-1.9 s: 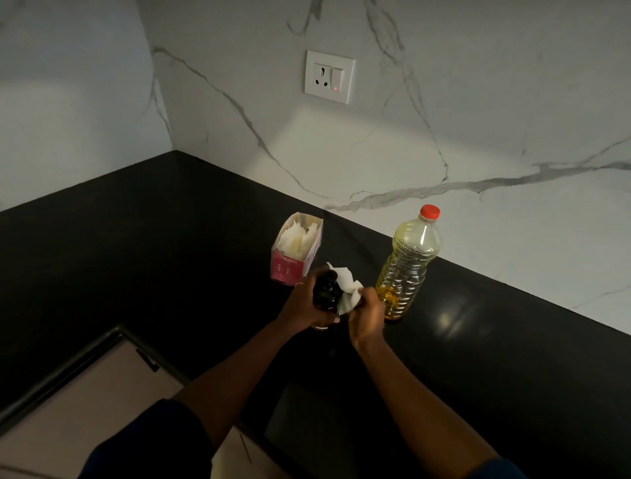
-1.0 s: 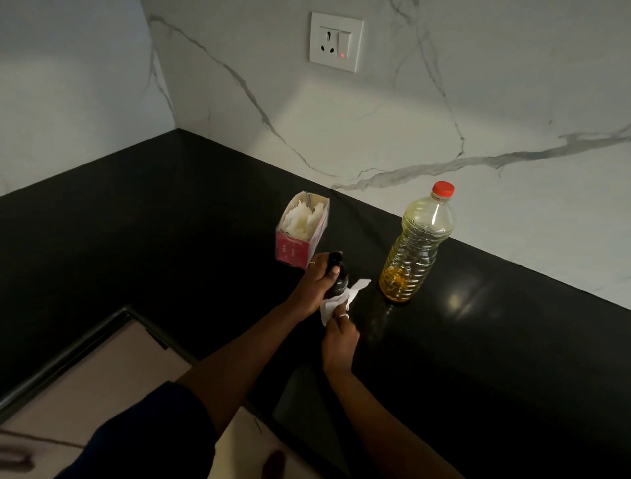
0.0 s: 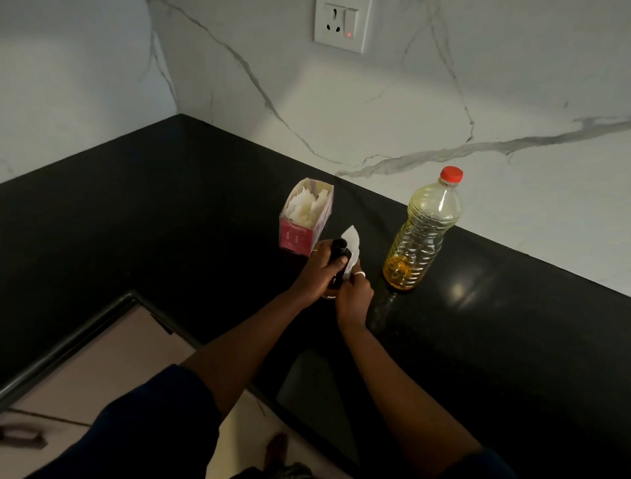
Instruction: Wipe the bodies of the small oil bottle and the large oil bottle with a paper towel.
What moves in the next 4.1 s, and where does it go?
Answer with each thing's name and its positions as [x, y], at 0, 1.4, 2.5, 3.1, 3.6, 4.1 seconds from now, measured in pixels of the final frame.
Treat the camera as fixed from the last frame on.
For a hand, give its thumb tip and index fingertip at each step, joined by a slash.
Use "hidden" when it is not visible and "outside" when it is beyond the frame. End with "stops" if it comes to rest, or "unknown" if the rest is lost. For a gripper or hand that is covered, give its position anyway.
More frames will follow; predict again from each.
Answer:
white paper towel: [351, 251] [343, 248] [343, 250] [343, 244] [344, 256] [339, 244]
left hand: [343, 258]/[343, 242] [342, 257]/[332, 242] [327, 254]/[328, 237] [321, 254]/[329, 238] [321, 243]/[323, 237] [331, 267]/[332, 243]
right hand: [352, 281]/[345, 265] [346, 256]/[345, 250] [347, 252]/[333, 253] [347, 251]/[338, 252] [345, 262]/[331, 266] [344, 253]/[330, 257]

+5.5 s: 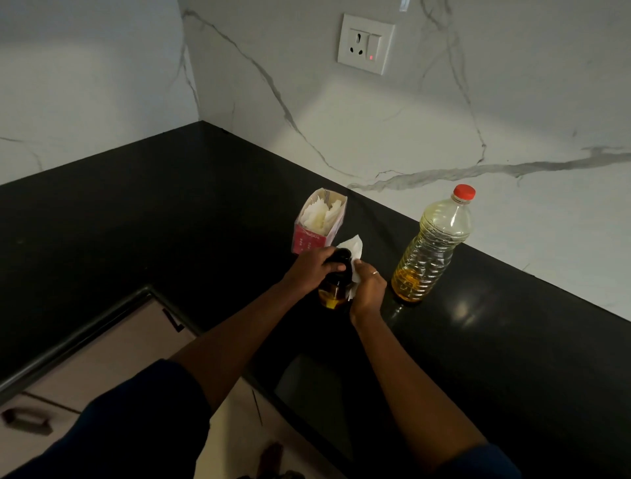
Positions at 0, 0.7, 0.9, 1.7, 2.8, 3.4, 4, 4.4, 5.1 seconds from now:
white paper towel: [353, 257] [346, 249] [353, 292] [359, 255] [359, 254] [367, 264] [362, 279] [361, 275] [356, 281]
left hand: [342, 267]/[343, 253] [344, 265]/[339, 247] [342, 265]/[342, 248] [342, 261]/[349, 244] [354, 269]/[353, 243] [345, 279]/[366, 251] [339, 271]/[356, 251] [339, 269]/[356, 250] [342, 264]/[346, 247]
right hand: [355, 262]/[346, 262] [355, 260]/[342, 260] [354, 280]/[339, 277] [365, 266]/[355, 262] [362, 260]/[356, 261] [369, 272]/[358, 267] [364, 278]/[357, 273] [363, 283]/[351, 277] [357, 258]/[345, 261]

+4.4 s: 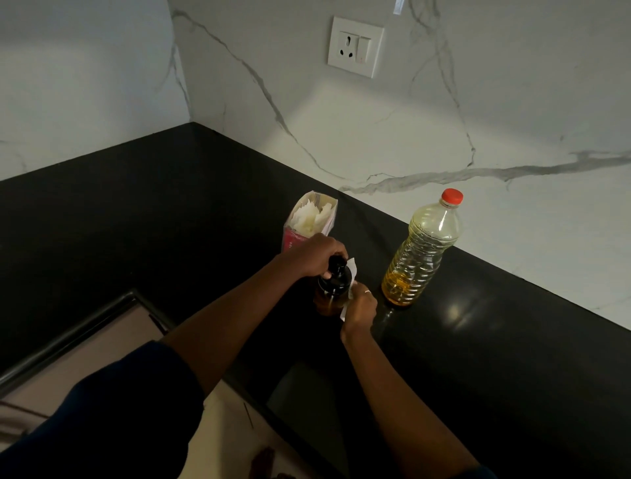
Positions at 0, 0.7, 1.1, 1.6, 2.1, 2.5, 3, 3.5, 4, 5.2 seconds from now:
white paper towel: [351, 279] [345, 286] [348, 277] [351, 299] [354, 276] [352, 274] [354, 282] [351, 265] [354, 293] [347, 259]
left hand: [328, 274]/[345, 254] [331, 268]/[335, 251] [336, 253]/[342, 252] [346, 281]/[346, 258] [345, 278]/[340, 260] [343, 278]/[342, 262] [340, 280]/[344, 264] [341, 279]/[344, 262] [357, 279]/[341, 269] [341, 277]/[333, 269]
right hand: [353, 287]/[341, 281] [347, 262]/[334, 265] [352, 277]/[349, 278] [354, 294]/[346, 290] [361, 276]/[346, 276] [356, 268]/[345, 268] [357, 278]/[354, 281] [356, 274]/[342, 271] [365, 289]/[360, 282] [357, 271]/[349, 265]

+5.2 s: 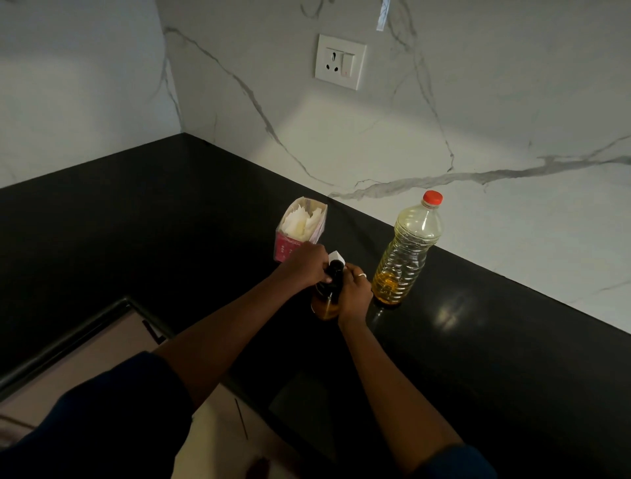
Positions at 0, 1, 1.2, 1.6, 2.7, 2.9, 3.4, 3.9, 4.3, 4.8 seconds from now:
small oil bottle with black cap: [328, 292] [325, 289] [322, 290] [323, 289] [306, 277] [317, 248] stops
white paper towel: [337, 260] [327, 308] [338, 280] [333, 295] [346, 278] [378, 275] [474, 229] [435, 209] [441, 213] [441, 217]
left hand: [332, 277]/[324, 270] [336, 262]/[328, 254] [336, 260]/[326, 251] [336, 261]/[325, 254] [325, 262]/[304, 245] [330, 230]/[317, 223] [424, 231]/[420, 184] [422, 232]/[424, 204] [429, 230]/[421, 207] [434, 238]/[423, 205]
right hand: [346, 271]/[339, 266] [333, 305]/[331, 302] [337, 285]/[340, 278] [337, 295]/[338, 290] [354, 284]/[347, 281] [393, 278]/[387, 278] [477, 221]/[482, 217] [425, 226]/[437, 212] [436, 224]/[444, 213] [442, 230]/[446, 216]

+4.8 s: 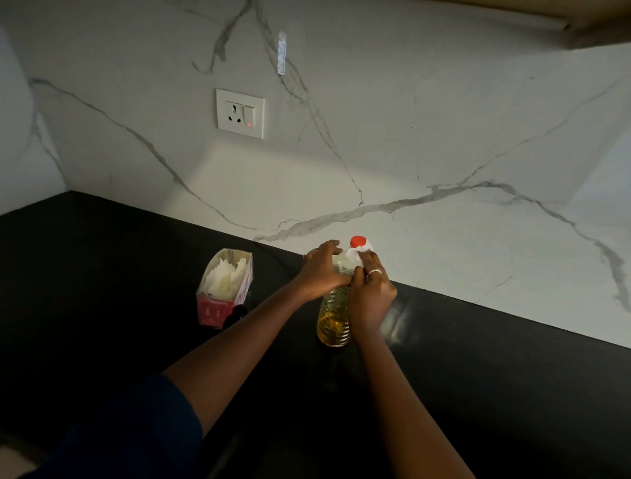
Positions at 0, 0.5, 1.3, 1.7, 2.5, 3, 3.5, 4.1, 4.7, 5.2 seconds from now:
white paper towel: [359, 255] [353, 257] [356, 258] [362, 261] [363, 270] [377, 268] [367, 266] [372, 278] [368, 275] [368, 265]
left hand: [357, 275]/[342, 244] [350, 266]/[345, 245] [358, 259]/[347, 241] [366, 267]/[347, 241] [355, 280]/[343, 248] [365, 279]/[345, 245] [356, 287]/[348, 243] [376, 270]/[371, 263] [351, 281]/[360, 252] [356, 297]/[348, 246]
right hand: [362, 267]/[363, 253] [346, 276]/[354, 259] [358, 277]/[354, 263] [364, 276]/[367, 258] [347, 286]/[357, 270] [357, 282]/[370, 263] [351, 287]/[360, 267] [359, 292]/[381, 278] [373, 277]/[379, 268] [366, 279]/[373, 265]

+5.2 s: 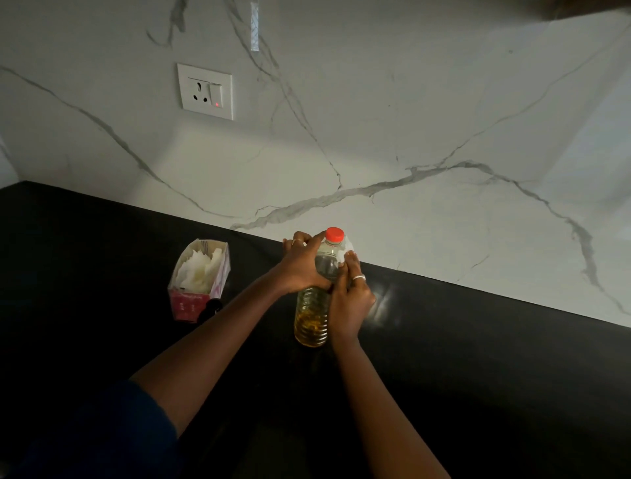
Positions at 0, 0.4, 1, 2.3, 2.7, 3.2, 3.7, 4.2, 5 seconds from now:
white paper towel: [347, 252] [347, 263] [356, 263] [362, 287] [364, 281] [350, 281] [343, 279] [342, 287] hidden
left hand: [335, 284]/[327, 233] [336, 291]/[328, 245] [342, 292]/[331, 244] [339, 293]/[330, 245] [353, 255]/[346, 238] [347, 248]/[340, 240] stops
right hand: [345, 266]/[352, 251] [348, 275]/[359, 255] [361, 268]/[366, 253] [366, 286]/[361, 276] [377, 277]/[375, 263] [362, 279]/[359, 268] [360, 274]/[362, 256] [350, 284]/[359, 269] [355, 284]/[334, 278]

